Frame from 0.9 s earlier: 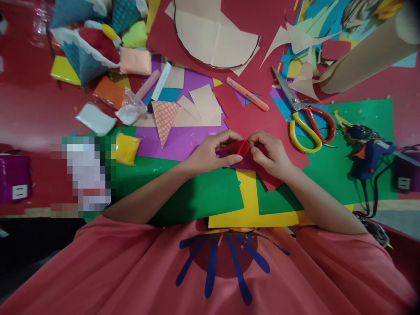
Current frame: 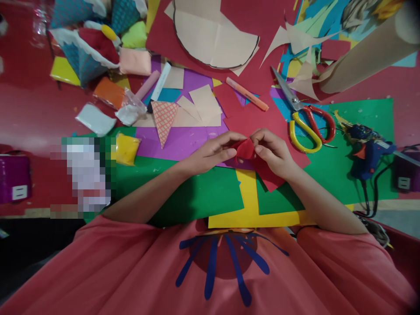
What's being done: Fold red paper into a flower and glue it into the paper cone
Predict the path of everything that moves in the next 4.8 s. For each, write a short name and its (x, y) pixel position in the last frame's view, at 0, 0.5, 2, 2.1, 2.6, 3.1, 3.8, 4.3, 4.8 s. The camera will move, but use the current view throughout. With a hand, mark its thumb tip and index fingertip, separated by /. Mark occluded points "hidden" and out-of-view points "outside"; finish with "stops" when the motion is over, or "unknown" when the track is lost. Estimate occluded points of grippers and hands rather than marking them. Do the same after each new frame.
left hand: (240, 152)/(248, 144) (240, 153)/(242, 136) (242, 155)/(237, 148) (241, 151)/(237, 148) (239, 148)/(236, 146) (240, 147)/(228, 155) (244, 149)/(234, 158) (241, 150)/(228, 156) (241, 147)/(226, 157)
right hand: (252, 146)/(254, 150) (252, 145)/(254, 148) (240, 150)/(240, 152) (242, 149)/(243, 153) (237, 151)/(243, 153) (238, 151)/(247, 156) (242, 154)/(248, 157) (238, 152)/(244, 160) (238, 153)/(245, 160)

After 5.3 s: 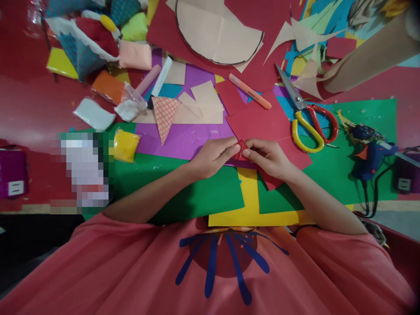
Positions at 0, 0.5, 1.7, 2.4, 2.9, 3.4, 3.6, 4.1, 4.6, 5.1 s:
left hand: (244, 145)/(227, 155) (245, 147)/(231, 156) (242, 147)/(241, 146) (243, 151)/(242, 145) (240, 146)/(242, 148) (241, 148)/(242, 149) (241, 150)/(241, 150) (240, 152)/(240, 152) (238, 149)/(240, 146) (238, 150)/(238, 144)
right hand: (241, 152)/(248, 160) (256, 140)/(248, 146) (239, 155)/(252, 154) (239, 157)/(254, 158) (244, 148)/(244, 151) (246, 146)/(247, 150) (245, 146)/(246, 152) (243, 151)/(242, 154) (249, 147)/(243, 148) (248, 149)/(242, 149)

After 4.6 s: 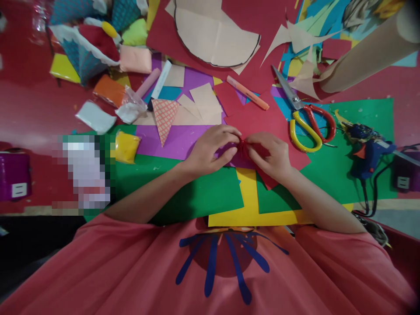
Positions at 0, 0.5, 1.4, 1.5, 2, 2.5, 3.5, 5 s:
red folded paper flower: (242, 147) (239, 144) (241, 146) (241, 146) (240, 143) (240, 143) (241, 166) (243, 162)
left hand: (237, 149)/(239, 146) (236, 150)/(237, 144) (242, 155)/(239, 143) (242, 155)/(238, 144) (243, 154)/(236, 142) (244, 158)/(237, 142) (244, 170)/(238, 165) (245, 155)/(238, 157)
right hand: (247, 147)/(242, 148) (246, 149)/(240, 149) (245, 150)/(242, 150) (245, 150)/(242, 150) (247, 150)/(241, 149) (246, 151)/(241, 150) (239, 162)/(251, 147) (242, 154)/(245, 152)

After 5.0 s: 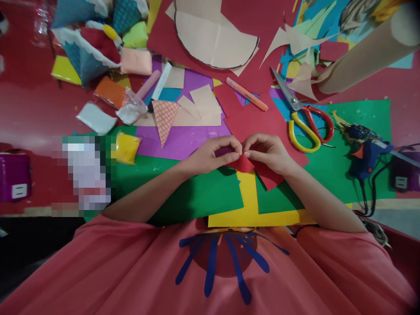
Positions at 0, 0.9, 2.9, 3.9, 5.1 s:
red folded paper flower: (243, 162) (233, 144) (250, 141) stops
orange waffle-pattern paper cone: (165, 117) (165, 118) (224, 135) stops
blue hot glue gun: (367, 153) (367, 153) (385, 125) (277, 132) (281, 130)
left hand: (244, 155)/(237, 157) (163, 104)/(153, 107) (225, 150)/(219, 128) (230, 150)/(218, 128) (232, 149)/(226, 120)
right hand: (242, 154)/(244, 153) (235, 156)/(223, 146) (359, 140)/(356, 142) (260, 143)/(261, 151) (262, 142)/(265, 151)

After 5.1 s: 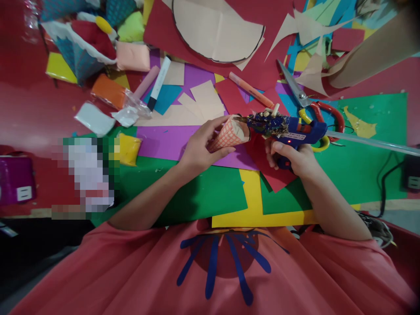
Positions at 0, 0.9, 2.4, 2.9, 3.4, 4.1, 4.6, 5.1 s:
left hand: (236, 150)/(229, 119) (230, 143)/(230, 123) (222, 130)/(232, 131) (220, 126)/(230, 140) (228, 143)/(225, 129) (221, 136)/(230, 126) (218, 131)/(230, 131) (214, 126)/(227, 139)

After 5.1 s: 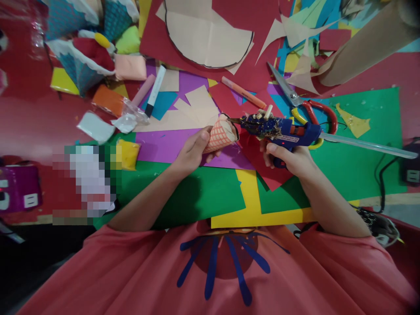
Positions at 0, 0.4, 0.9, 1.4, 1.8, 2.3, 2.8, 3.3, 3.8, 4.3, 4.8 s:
orange waffle-pattern paper cone: (220, 136) (220, 136) (220, 137) (221, 139) (222, 140) (220, 138) (221, 133) (222, 129) (219, 128) (218, 125) (216, 125)
blue hot glue gun: (284, 132) (284, 132) (285, 133) (285, 134) (285, 135) (284, 141) (295, 127) (294, 131) (290, 131) stops
left hand: (207, 128)/(221, 140) (204, 124)/(219, 141) (211, 124)/(211, 150) (217, 126)/(214, 149) (216, 127)/(213, 150) (214, 122)/(214, 147) unknown
right hand: (265, 144)/(262, 151) (264, 144)/(261, 151) (263, 145)/(263, 154) (264, 146)/(265, 154) (264, 148)/(268, 160) (263, 154)/(265, 160) (274, 142)/(268, 144) (273, 144)/(266, 148) (268, 143)/(269, 150) stops

